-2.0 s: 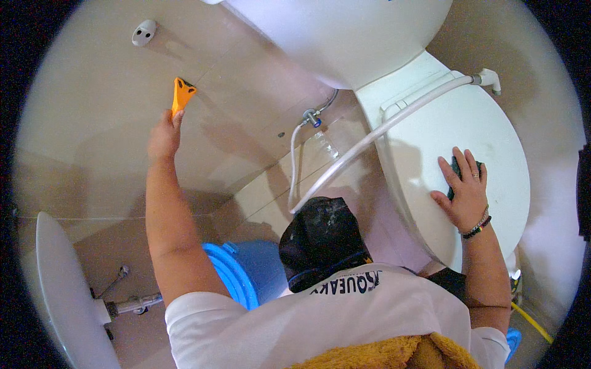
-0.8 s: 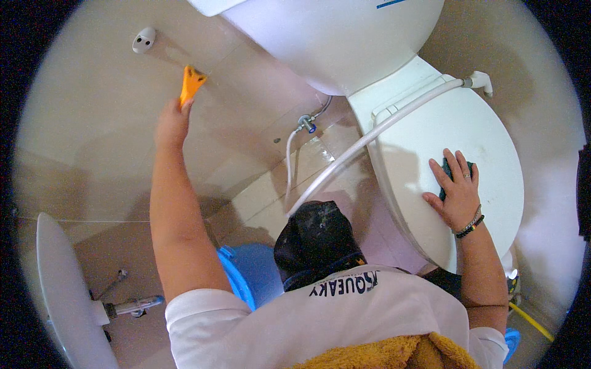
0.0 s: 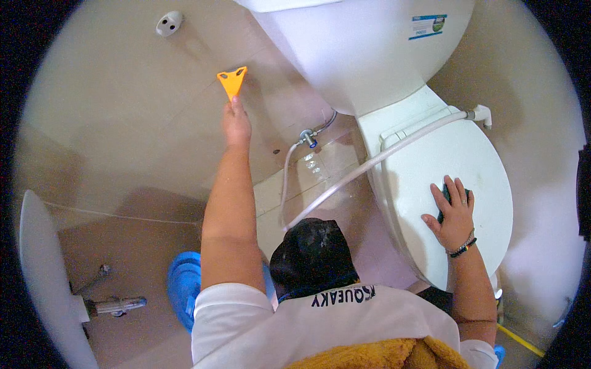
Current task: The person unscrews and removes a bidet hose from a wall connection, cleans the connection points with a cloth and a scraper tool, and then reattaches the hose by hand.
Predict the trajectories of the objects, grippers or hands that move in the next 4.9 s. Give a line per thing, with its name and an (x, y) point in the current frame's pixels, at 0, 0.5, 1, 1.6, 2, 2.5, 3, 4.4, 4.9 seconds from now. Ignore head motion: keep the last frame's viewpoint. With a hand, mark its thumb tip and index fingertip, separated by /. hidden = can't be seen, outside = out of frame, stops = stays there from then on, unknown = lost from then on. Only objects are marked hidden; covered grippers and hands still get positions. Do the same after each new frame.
orange plastic scraper: (232, 84) (234, 72) (231, 70) (219, 54) (207, 40) (218, 75) (192, 78) (239, 77) (238, 76)
left hand: (235, 99)/(239, 108) (241, 87)/(247, 93) (240, 87)/(249, 92) (231, 73)/(239, 77) (218, 60)/(227, 64) (220, 82)/(230, 85) (194, 87)/(206, 90) (247, 90)/(259, 98) (247, 89)/(259, 95)

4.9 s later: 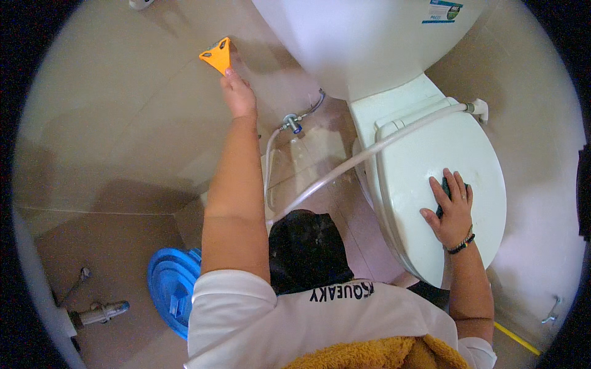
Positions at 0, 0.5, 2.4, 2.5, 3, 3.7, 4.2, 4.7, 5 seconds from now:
orange plastic scraper: (219, 57) (217, 59) (219, 56) (220, 56) (221, 58) (220, 56) (218, 53) (215, 50) (206, 37)
left hand: (229, 71)/(241, 77) (225, 73)/(236, 82) (225, 70)/(236, 79) (226, 69)/(237, 78) (227, 66)/(242, 74) (224, 67)/(237, 76) (222, 63)/(235, 70) (221, 63)/(235, 71) (215, 53)/(231, 62)

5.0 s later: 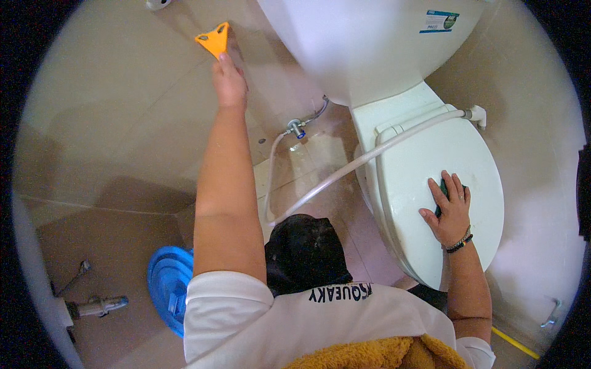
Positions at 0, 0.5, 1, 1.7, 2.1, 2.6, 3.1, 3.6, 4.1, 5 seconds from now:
orange plastic scraper: (216, 42) (218, 57) (240, 121) (200, 104) (212, 125) (235, 131) (247, 136) (244, 145) (243, 149) (251, 144)
left hand: (225, 58)/(239, 67) (223, 63)/(235, 69) (241, 127)/(240, 133) (203, 115)/(192, 118) (216, 134)/(204, 136) (239, 140)/(229, 137) (251, 146)/(240, 145) (248, 154)/(239, 152) (245, 157)/(237, 157) (252, 156)/(244, 157)

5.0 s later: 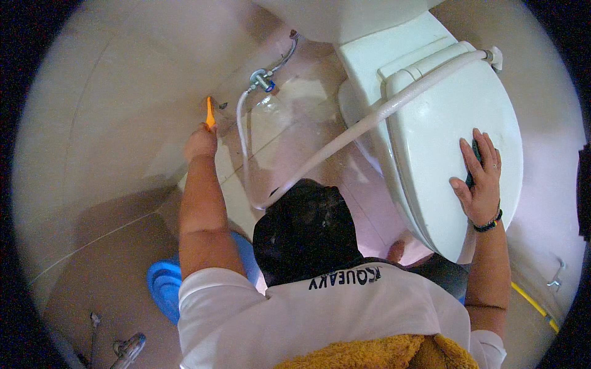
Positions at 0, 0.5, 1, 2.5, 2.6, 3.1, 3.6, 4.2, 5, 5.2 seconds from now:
orange plastic scraper: (210, 113) (208, 113) (225, 98) (260, 48) (266, 34) outside (161, 8) (323, 51) (519, 193) (516, 187)
left hand: (214, 127)/(205, 130) (214, 125)/(206, 129) (228, 111)/(219, 111) (267, 62)/(255, 63) (269, 50)/(256, 53) (214, 16)/(196, 30) (164, 25)/(151, 40) (311, 96)/(294, 80) (446, 68)/(436, 50) (439, 60)/(430, 50)

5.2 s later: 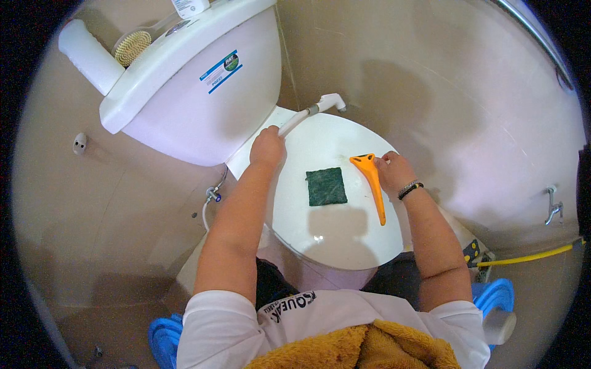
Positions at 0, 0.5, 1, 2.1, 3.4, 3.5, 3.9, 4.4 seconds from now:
white bidet sprayer with hose: (324, 103) (337, 121) (251, 141) (130, 223) (215, 258) (213, 254) (175, 202) (279, 129)
left hand: (282, 139)/(277, 136) (275, 193)/(271, 181) (246, 228)/(238, 218) (238, 236)/(238, 235) (183, 213)/(190, 218) (181, 211)/(190, 216) (164, 199)/(182, 192) (254, 177)/(253, 166)
right hand: (376, 162)/(381, 164) (341, 99)/(332, 109) (221, 151)/(228, 144) (134, 250)/(128, 235) (228, 273)/(224, 261) (225, 270)/(220, 258) (177, 226)/(175, 212) (281, 110)/(275, 117)

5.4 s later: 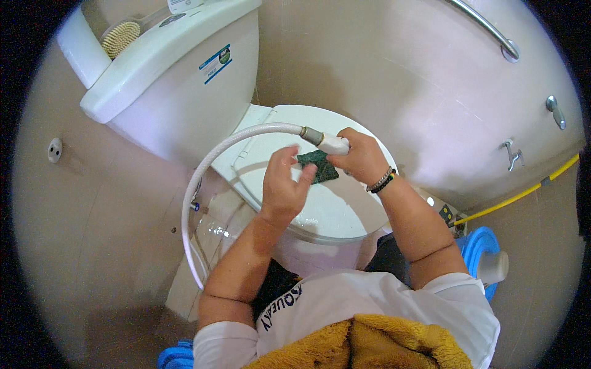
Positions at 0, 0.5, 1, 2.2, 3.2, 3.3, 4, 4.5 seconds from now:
orange plastic scraper: (340, 148) (340, 148) (348, 137) (372, 154) stops
white bidet sprayer with hose: (332, 144) (316, 167) (307, 166) (304, 171) (301, 158) (299, 159) (285, 163) (293, 166)
thin metal scraper blade: hidden hidden (336, 129) hidden (322, 125) (321, 128) (316, 131) (317, 153)
left hand: (315, 166)/(309, 150) (306, 119)/(319, 118) (326, 137)/(322, 126) (314, 150)/(307, 153) (313, 154)/(283, 138) (313, 155)/(285, 139) (302, 163)/(291, 157) (311, 167)/(300, 160)
right hand: (332, 159)/(340, 142) (334, 171)/(343, 148) (354, 152)/(359, 143) (330, 157)/(327, 141) (316, 130)/(312, 133) (316, 130)/(312, 133) (321, 137)/(312, 127) (316, 157)/(313, 153)

